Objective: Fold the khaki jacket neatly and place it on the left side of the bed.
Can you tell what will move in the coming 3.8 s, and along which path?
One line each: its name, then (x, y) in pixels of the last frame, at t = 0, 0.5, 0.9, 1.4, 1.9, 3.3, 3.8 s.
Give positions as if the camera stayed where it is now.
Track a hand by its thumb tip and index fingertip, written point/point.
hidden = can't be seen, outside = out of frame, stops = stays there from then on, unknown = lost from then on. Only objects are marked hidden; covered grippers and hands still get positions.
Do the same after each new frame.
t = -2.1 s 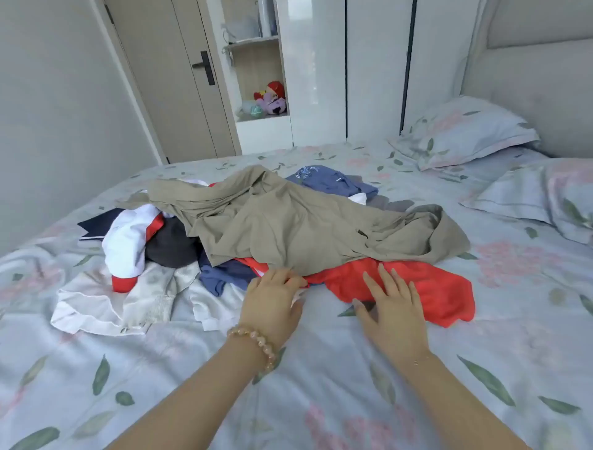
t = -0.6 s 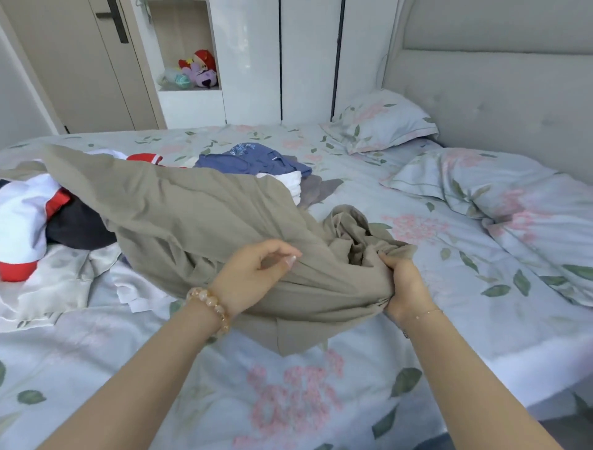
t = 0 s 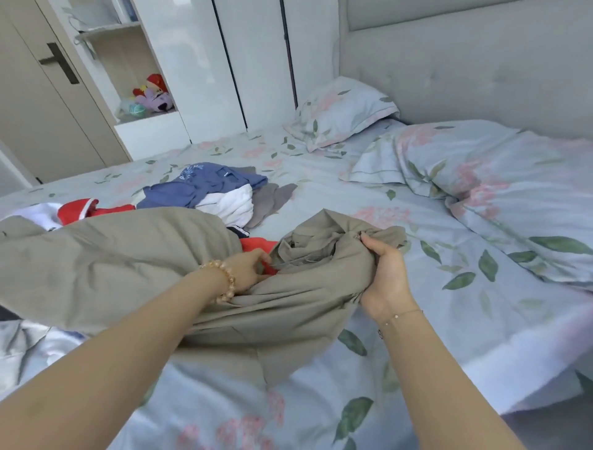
khaki hooded jacket: (185, 269) (154, 317) (152, 314) (112, 263) outside (101, 195) (216, 389)
left hand: (267, 279)/(262, 271) (262, 340)/(258, 352) (281, 293)/(272, 309) outside unknown
right hand: (355, 238)/(344, 235) (341, 283)/(347, 284) (341, 308)/(346, 324) outside unknown

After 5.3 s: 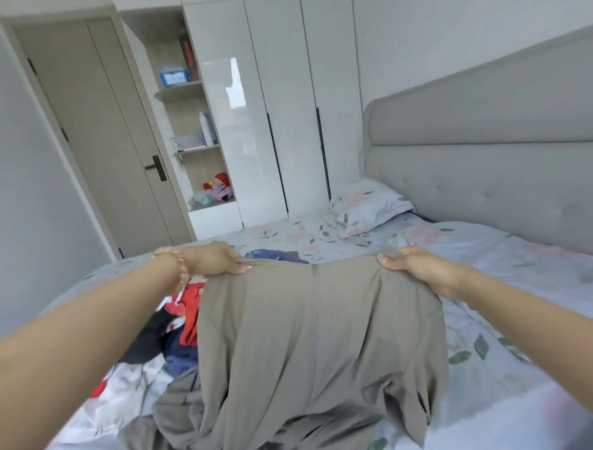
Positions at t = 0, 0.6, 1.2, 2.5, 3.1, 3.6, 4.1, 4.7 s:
khaki hooded jacket: (310, 348) (398, 152) (305, 330) (280, 371) (256, 386) (261, 389) (248, 386) (255, 418)
left hand: (247, 272)/(241, 279) (283, 63)/(285, 50) (172, 329)/(180, 323) (223, 428)/(219, 414) (73, 449)/outside outside/(164, 449) outside/(167, 434) outside
right hand: (375, 262)/(376, 273) (428, 36)/(444, 54) (228, 380)/(231, 378) outside outside outside outside outside

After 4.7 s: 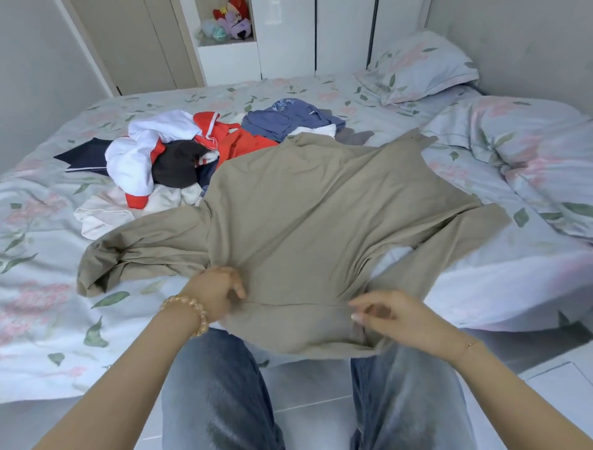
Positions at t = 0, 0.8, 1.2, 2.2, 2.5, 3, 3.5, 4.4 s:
khaki hooded jacket: (310, 232) (317, 207) (325, 207) (323, 215) (321, 219) (313, 200) (300, 194) (303, 206)
left hand: (224, 292)/(248, 293) (390, 247)/(395, 242) (404, 247)/(409, 249) (400, 269)/(398, 262) (425, 294)/(415, 277) (389, 212)/(388, 214) (344, 207)/(341, 208) (381, 227)/(385, 219)
right hand: (354, 318)/(349, 310) (498, 267)/(491, 272) (504, 206)/(502, 202) (489, 233)/(474, 214) (492, 272)/(468, 241) (517, 194)/(509, 187) (435, 175)/(427, 169) (430, 210)/(426, 211)

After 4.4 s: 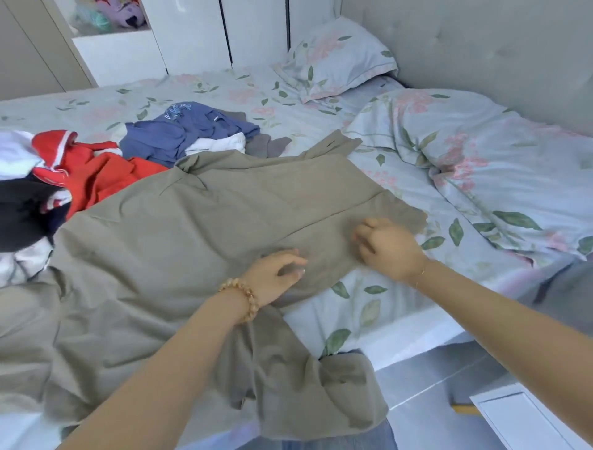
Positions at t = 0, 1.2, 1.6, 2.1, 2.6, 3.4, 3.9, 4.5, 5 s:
khaki hooded jacket: (195, 260) (155, 263) (152, 268) (173, 260) (158, 264) (194, 247) (182, 252) (189, 254) (196, 248)
left hand: (302, 274)/(306, 260) (75, 372)/(58, 372) (26, 371)/(26, 387) (145, 341)/(157, 306) (148, 341)/(128, 301) (157, 279)/(156, 268) (127, 291)/(125, 293) (233, 287)/(235, 264) (253, 308)/(226, 262)
right hand: (358, 244)/(356, 240) (177, 232)/(200, 206) (189, 330)/(196, 299) (281, 323)/(292, 284) (334, 133)/(316, 127) (317, 214)/(327, 194) (391, 181)/(383, 181) (405, 168)/(414, 155) (367, 246)/(358, 218)

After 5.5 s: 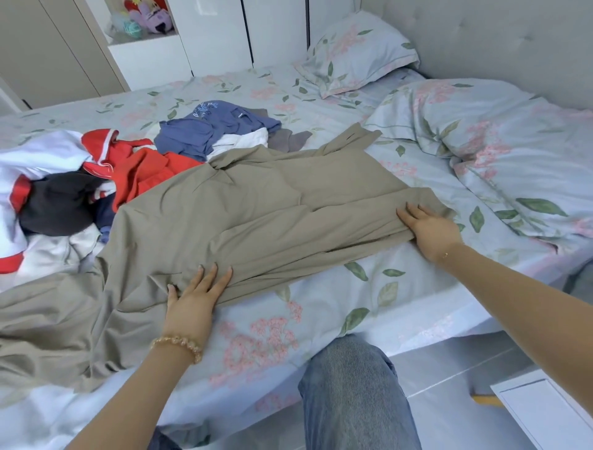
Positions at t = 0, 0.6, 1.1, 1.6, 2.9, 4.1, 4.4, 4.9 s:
khaki hooded jacket: (222, 232) (236, 263) (234, 264) (235, 266) (264, 251) (252, 250) (254, 256) (244, 267)
left hand: (198, 302)/(227, 260) (142, 379)/(149, 314) (76, 407)/(104, 344) (43, 389)/(71, 349) (281, 202)/(268, 196) (295, 272)/(301, 271) (330, 233)/(323, 220) (322, 267)/(325, 244)
right hand: (413, 231)/(401, 205) (358, 317)/(330, 277) (258, 335)/(217, 314) (167, 366)/(140, 345) (370, 166)/(382, 169) (464, 236)/(464, 234) (382, 221)/(370, 210) (385, 216)/(381, 198)

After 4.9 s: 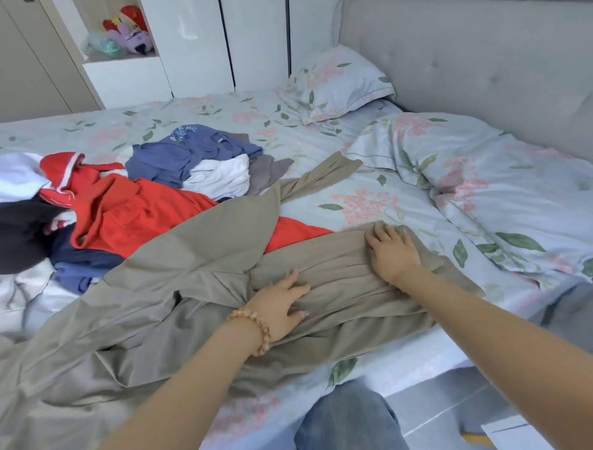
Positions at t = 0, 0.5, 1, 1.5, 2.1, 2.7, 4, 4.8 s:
khaki hooded jacket: (222, 306) (202, 323) (168, 352) (184, 351) (174, 353) (188, 343) (244, 319) (249, 317)
left hand: (309, 307)/(311, 280) (105, 308)/(91, 286) (33, 327)/(45, 322) (181, 321)/(186, 297) (158, 297)/(146, 305) (274, 358)/(265, 303) (292, 282)/(287, 281) (362, 322)/(350, 275)
right hand: (372, 249)/(367, 230) (249, 210)/(251, 212) (245, 333)/(255, 351) (288, 256)/(305, 249) (372, 209)/(362, 204) (421, 256)/(410, 244) (432, 234)/(439, 238) (412, 250)/(410, 260)

